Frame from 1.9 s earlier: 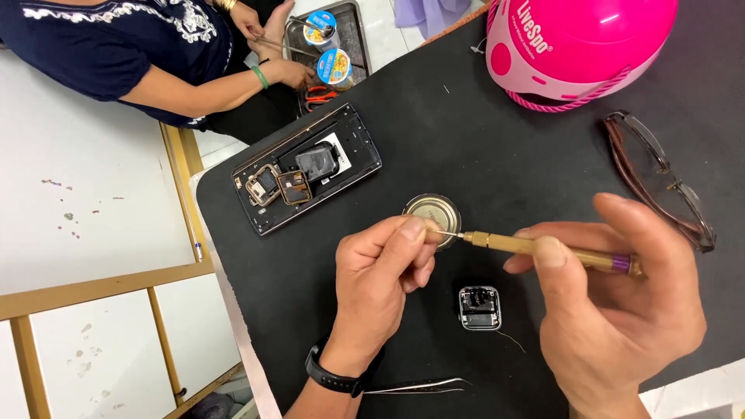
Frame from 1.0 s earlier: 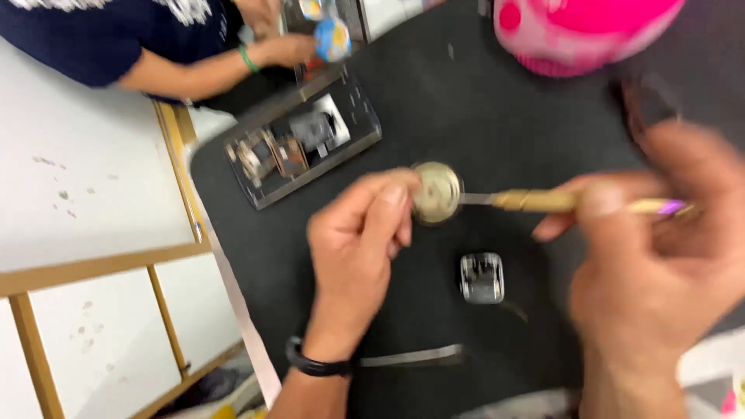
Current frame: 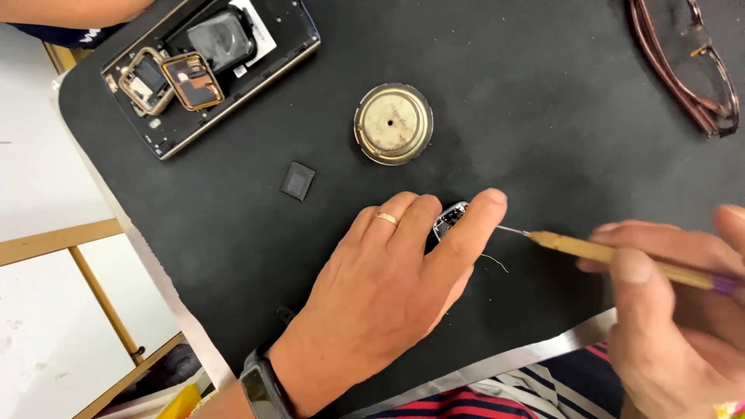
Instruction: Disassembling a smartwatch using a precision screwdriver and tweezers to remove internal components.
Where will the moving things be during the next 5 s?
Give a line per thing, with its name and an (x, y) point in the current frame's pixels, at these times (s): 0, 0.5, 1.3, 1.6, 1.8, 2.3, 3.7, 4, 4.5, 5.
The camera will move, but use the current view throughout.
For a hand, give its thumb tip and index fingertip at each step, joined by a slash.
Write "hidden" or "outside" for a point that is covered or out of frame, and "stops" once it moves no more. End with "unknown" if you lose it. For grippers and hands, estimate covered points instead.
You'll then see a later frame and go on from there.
gold precision screwdriver: (623, 260) (589, 260) (656, 246) (676, 242) (672, 242) (648, 251) (694, 243) (691, 244) stops
curved metal tweezers: (417, 320) (417, 320) (417, 320) hidden hidden hidden (423, 269) (429, 260) (431, 258) (426, 269)
opened grey smartwatch body: (454, 223) (481, 240) (486, 232) (481, 226) (484, 234) (498, 246) (473, 247) stops
left hand: (454, 246)/(486, 186) (461, 256)/(474, 191) (468, 251)/(483, 186) (470, 254)/(462, 158) (473, 273)/(460, 163) (475, 264)/(501, 197) (406, 275)/(425, 248) (398, 283)/(421, 239) (397, 285)/(422, 238) (391, 284)/(417, 249)
right hand: (635, 263)/(730, 204) (587, 255)/(677, 211) (697, 247)/(691, 223) (726, 238)/(678, 230) (719, 240)/(672, 230) (693, 254)/(660, 239) (734, 244)/(685, 232) (730, 247)/(681, 234) stops

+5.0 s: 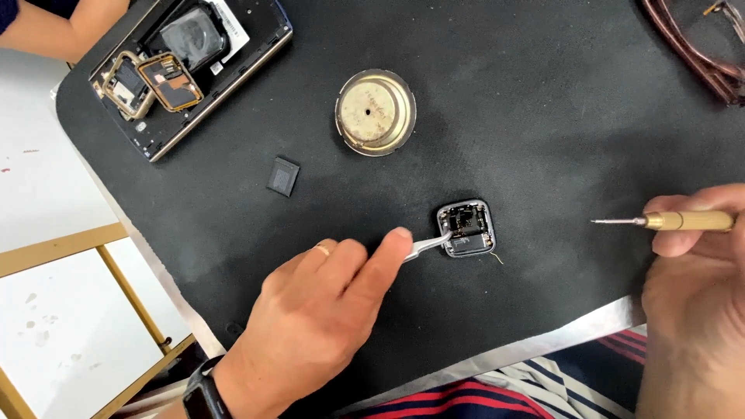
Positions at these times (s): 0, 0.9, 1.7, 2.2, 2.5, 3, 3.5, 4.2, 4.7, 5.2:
gold precision screwdriver: (708, 221) (700, 221) (697, 218) (703, 213) (702, 220) (706, 210) (701, 209) (717, 205) (700, 207) (691, 212)
curved metal tweezers: (410, 251) (386, 250) (334, 251) (304, 276) (304, 276) (304, 276) (356, 253) (447, 214) (436, 202) (434, 209)
left hand: (378, 269)/(401, 231) (388, 259)/(410, 223) (331, 258)/(337, 228) (462, 261)/(451, 195) (468, 247)/(447, 207) (470, 245)/(443, 208) (355, 263)/(359, 247) (383, 230)/(408, 207) (382, 204)/(401, 191) (389, 198)/(385, 197)
right hand: outside/(697, 210) outside/(691, 217) (739, 217)/(689, 212) outside/(696, 207) outside/(697, 209) outside/(700, 199) outside/(697, 201) outside outside/(708, 191) outside/(699, 195)

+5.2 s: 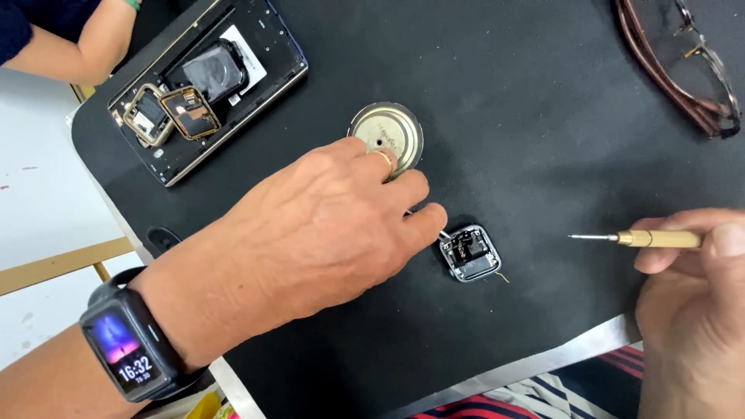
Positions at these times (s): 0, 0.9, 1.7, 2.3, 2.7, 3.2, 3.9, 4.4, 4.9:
gold precision screwdriver: (678, 240) (673, 241) (675, 242) (673, 242) (678, 243) (604, 178) (483, 130) (470, 153) (472, 138)
curved metal tweezers: (441, 234) hidden hidden hidden (429, 227) (351, 296) (354, 291) (374, 288) (511, 387)
left hand: (398, 222)/(395, 221) (397, 228)/(395, 224) (395, 230)/(387, 234) (395, 235)/(378, 246) (384, 233)/(376, 231) (393, 292)/(379, 244) (368, 204)/(315, 143) (361, 304)/(366, 275) (484, 377)/(483, 367)
right hand: (730, 228)/(684, 224) (715, 243)/(672, 229) (728, 261)/(671, 226) (728, 262)/(669, 232) (735, 259)/(674, 231) (645, 173)/(674, 105) (510, 137)/(508, 116) (479, 165)/(477, 149) outside/(515, 346)

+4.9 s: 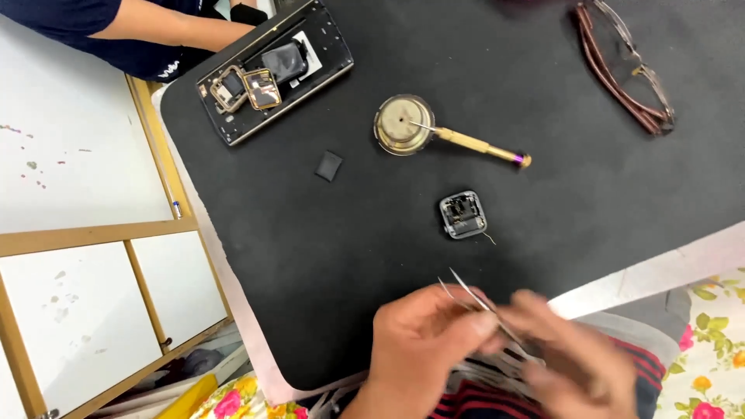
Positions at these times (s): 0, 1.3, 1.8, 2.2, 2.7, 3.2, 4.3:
curved metal tweezers: (506, 329) (642, 248) (675, 333) (713, 346) (663, 322) (669, 324) (656, 350)
opened grey smartwatch body: (462, 215) (500, 233) (506, 283) (523, 299) (525, 299) (537, 312) (529, 322)
left hand: (485, 325)/(485, 317) (513, 268)/(493, 205) (522, 326)/(515, 259) (527, 329)/(528, 280) (542, 319)/(545, 302) (566, 339)/(559, 309) (548, 361)/(534, 281)
right hand: (526, 371)/(511, 307) (530, 236)/(500, 209) (539, 298)/(512, 246) (600, 294)/(535, 264) (547, 293)/(525, 255) (554, 304)/(513, 271) (601, 335)/(622, 291)

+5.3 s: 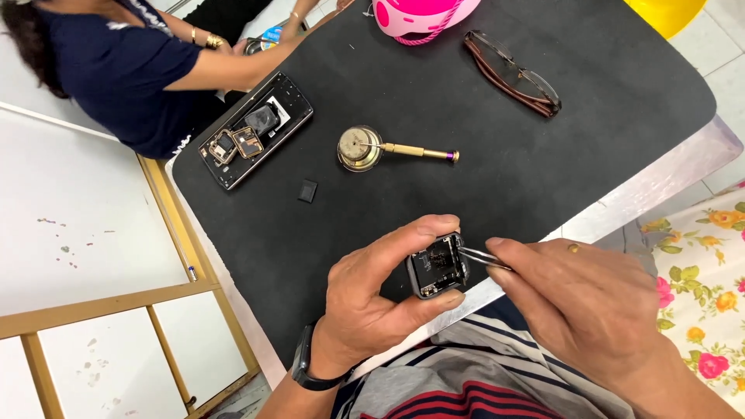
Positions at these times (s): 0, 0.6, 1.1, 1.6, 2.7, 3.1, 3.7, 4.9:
opened grey smartwatch body: (438, 267) (442, 268) (438, 268) (436, 271) (440, 278) (440, 283) (432, 279) (415, 257)
left hand: (461, 299)/(437, 229) (464, 299)/(441, 230) (462, 299)/(438, 231) (458, 308)/(434, 234) (459, 317)/(438, 253) (462, 322)/(439, 249) (451, 311)/(428, 245) (433, 283)/(407, 227)

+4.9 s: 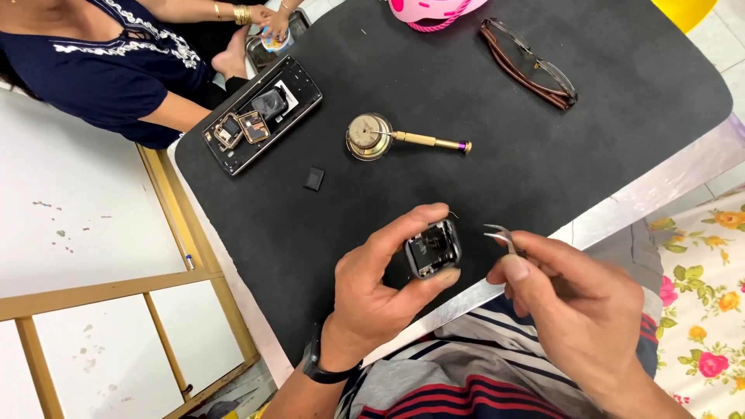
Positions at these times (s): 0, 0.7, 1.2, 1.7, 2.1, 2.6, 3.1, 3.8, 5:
curved metal tweezers: (521, 256) (493, 248) (495, 269) (489, 236) (478, 214) hidden hidden (338, 234) (391, 214)
opened grey smartwatch body: (432, 249) (438, 250) (440, 256) (435, 250) (438, 247) (426, 217) (425, 215) (425, 215) (418, 216)
left hand: (451, 277)/(429, 219) (463, 270)/(430, 221) (464, 270)/(427, 234) (456, 264)/(418, 229) (439, 268)/(433, 208) (432, 232)/(428, 180) (425, 330)/(430, 305) (348, 242)/(342, 224) (376, 234)/(386, 209)
right hand: (511, 272)/(507, 238) (494, 251)/(496, 230) (506, 274)/(502, 251) (465, 241)/(450, 250) (451, 227)/(450, 249) (517, 172)/(493, 176) (408, 328)/(393, 297) (425, 202)/(419, 191) (426, 201)/(422, 194)

